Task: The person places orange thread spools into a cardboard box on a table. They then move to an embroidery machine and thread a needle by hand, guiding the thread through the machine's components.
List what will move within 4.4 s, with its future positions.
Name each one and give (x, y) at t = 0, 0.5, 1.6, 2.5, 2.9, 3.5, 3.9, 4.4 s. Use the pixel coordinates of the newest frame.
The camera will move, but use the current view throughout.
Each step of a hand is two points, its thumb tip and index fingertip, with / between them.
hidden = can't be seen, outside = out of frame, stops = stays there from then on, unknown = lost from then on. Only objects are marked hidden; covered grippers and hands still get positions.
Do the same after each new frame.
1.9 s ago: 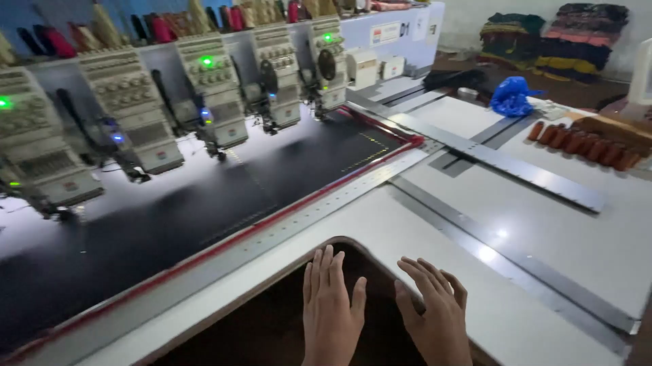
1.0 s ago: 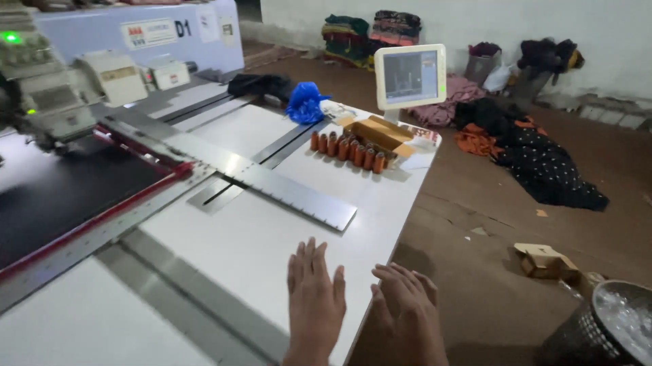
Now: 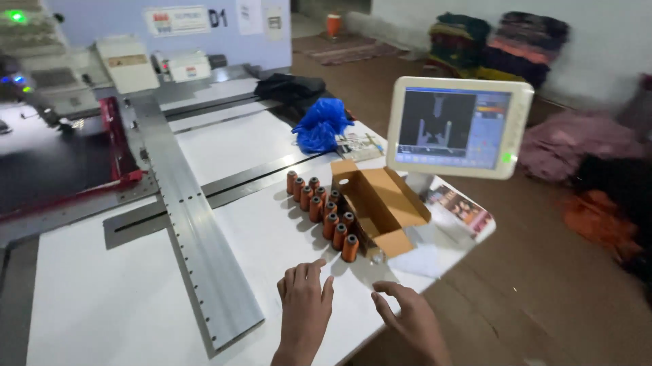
orange thread spool: (349, 248) (354, 243) (367, 203) (388, 191) (382, 186) (393, 183) (397, 186) (396, 179)
left hand: (332, 282)/(326, 263) (356, 245)/(351, 227) (379, 196)/(364, 191) (355, 188)/(351, 189) (336, 174)/(334, 178) (370, 199)/(367, 206) (375, 210)/(375, 214) (366, 212)/(371, 210)
right hand: (375, 298)/(375, 289) (374, 218)/(370, 221) (376, 212)/(361, 200) (381, 196)/(369, 190) (374, 192)/(363, 193) (377, 200)/(373, 197) (387, 209)/(384, 204) (379, 205)/(377, 203)

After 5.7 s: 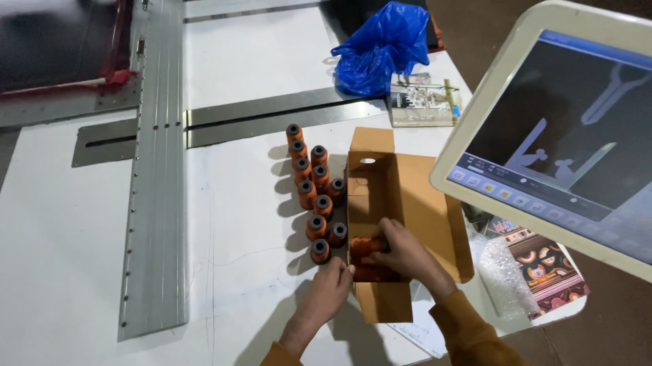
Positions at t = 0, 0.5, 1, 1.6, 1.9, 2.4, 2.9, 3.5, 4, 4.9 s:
orange thread spool: (369, 246) (362, 255) (356, 253) stops
orange thread spool: (320, 251) (320, 251) (320, 251) (306, 251) (286, 246) (281, 254) (298, 253) (347, 245) (348, 264) (354, 269)
left hand: (352, 267)/(344, 279) (353, 267)/(347, 277) (275, 265)/(278, 261) (320, 261)/(314, 237) (304, 255)/(298, 244) (307, 250)/(296, 238) (277, 224)/(332, 227) (270, 233)/(279, 216) (270, 223)/(279, 229) (316, 251)/(333, 237)
right hand: (374, 255)/(381, 240) (378, 265)/(373, 251) (388, 250)/(381, 248) (339, 266)/(359, 247) (353, 268)/(346, 245) (327, 269)/(335, 238) (335, 243)/(336, 218) (356, 243)/(360, 211) (358, 247)/(349, 221) (363, 260)/(352, 229)

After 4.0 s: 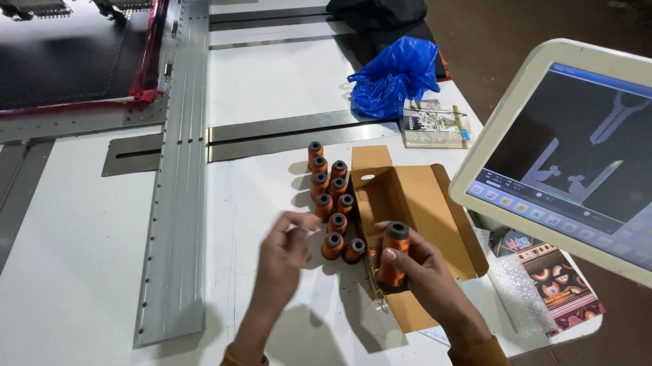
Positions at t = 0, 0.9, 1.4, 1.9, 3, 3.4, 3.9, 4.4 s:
orange thread spool: (393, 257) (396, 261) (438, 243) (450, 233) (385, 250) stops
orange thread spool: (332, 245) (332, 245) (332, 245) (332, 245) (332, 245) (332, 240) (331, 232) (331, 221)
left hand: (306, 227)/(315, 232) (349, 254)/(362, 243) (350, 256)/(355, 246) (391, 268)/(385, 260) (396, 282)/(390, 287) (348, 249)/(350, 241) (356, 252)/(348, 236) (306, 220)/(307, 209)
right hand: (386, 252)/(376, 229) (394, 263)/(380, 236) (441, 239)/(430, 212) (448, 237)/(447, 213) (380, 247)/(378, 248) (407, 236)/(396, 226) (408, 263)/(399, 251) (365, 234)/(357, 209)

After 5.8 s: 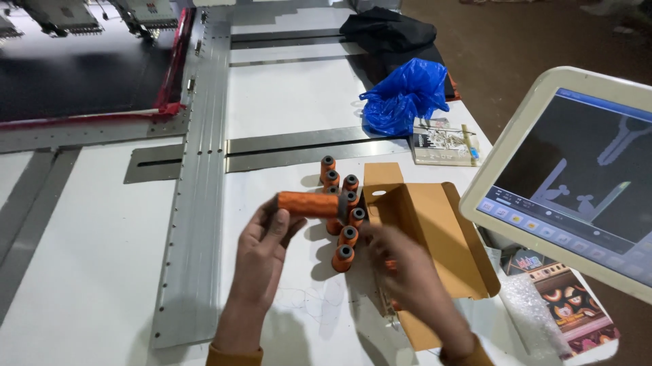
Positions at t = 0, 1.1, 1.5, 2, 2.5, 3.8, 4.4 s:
orange thread spool: (311, 205) (401, 229) (404, 231) (395, 225) (389, 228) (383, 236) (401, 226)
left hand: (284, 216)/(286, 197) (363, 257)/(370, 267) (296, 220)/(304, 216) (350, 265)/(359, 272) (345, 259)/(354, 269) (368, 233)/(372, 228) (389, 246)/(386, 222)
right hand: (380, 265)/(360, 233) (403, 253)/(399, 230) (411, 251)/(396, 233) (397, 235)/(380, 235) (392, 236)/(374, 246) (391, 250)/(383, 243) (407, 231)/(405, 216)

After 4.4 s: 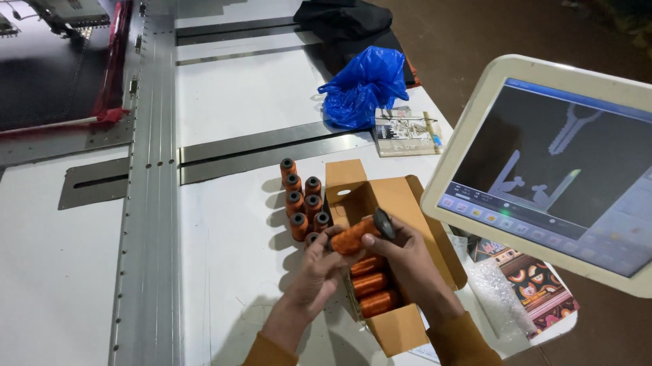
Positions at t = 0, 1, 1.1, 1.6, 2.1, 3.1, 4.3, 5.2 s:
orange thread spool: (359, 235) (352, 252) stops
orange thread spool: hidden (309, 262) (307, 265) (281, 251) (308, 238) (378, 211) (359, 236) (378, 222)
left hand: (348, 258)/(344, 230) (315, 272)/(310, 251) (313, 274)/(307, 252) (269, 251)/(260, 229) (282, 230)/(286, 219) (303, 258)/(313, 246) (317, 257)/(323, 266) (287, 269)/(287, 243)
right hand: (364, 242)/(363, 223) (363, 244)/(349, 240) (367, 247)/(351, 245) (343, 241)/(335, 230) (315, 259)/(313, 207) (393, 207)/(353, 194) (351, 228)/(343, 239) (385, 206)/(359, 210)

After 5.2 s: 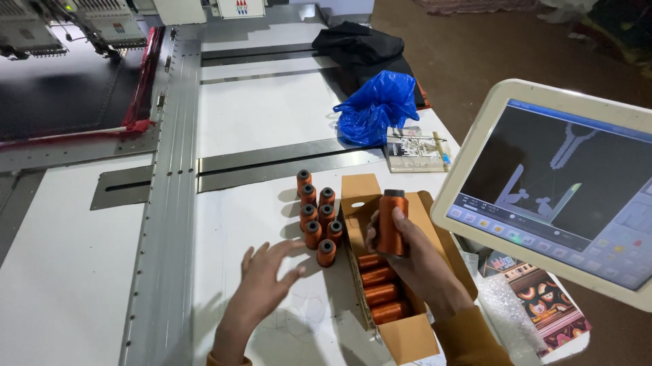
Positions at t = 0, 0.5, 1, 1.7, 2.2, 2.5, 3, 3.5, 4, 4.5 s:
orange thread spool: (392, 223) (368, 229) (346, 236) (353, 245) (363, 237) (370, 237) (367, 216) (363, 246) (361, 247) (370, 240)
left hand: (304, 269)/(304, 245) (376, 258)/(347, 225) (325, 237)/(352, 225) (343, 226)/(366, 235) (353, 228)/(371, 234) (357, 223)/(381, 226) (355, 259)/(346, 272) (362, 266)/(351, 270) (357, 263)/(350, 272) (334, 254)/(328, 238)
right hand: (398, 210)/(373, 215) (374, 225)/(353, 215) (365, 238)/(363, 239) (364, 247)/(357, 212) (372, 242)/(371, 229) (377, 238)/(364, 226) (367, 231)/(364, 206) (371, 249)/(361, 239) (369, 257)/(362, 242) (357, 265)/(346, 251)

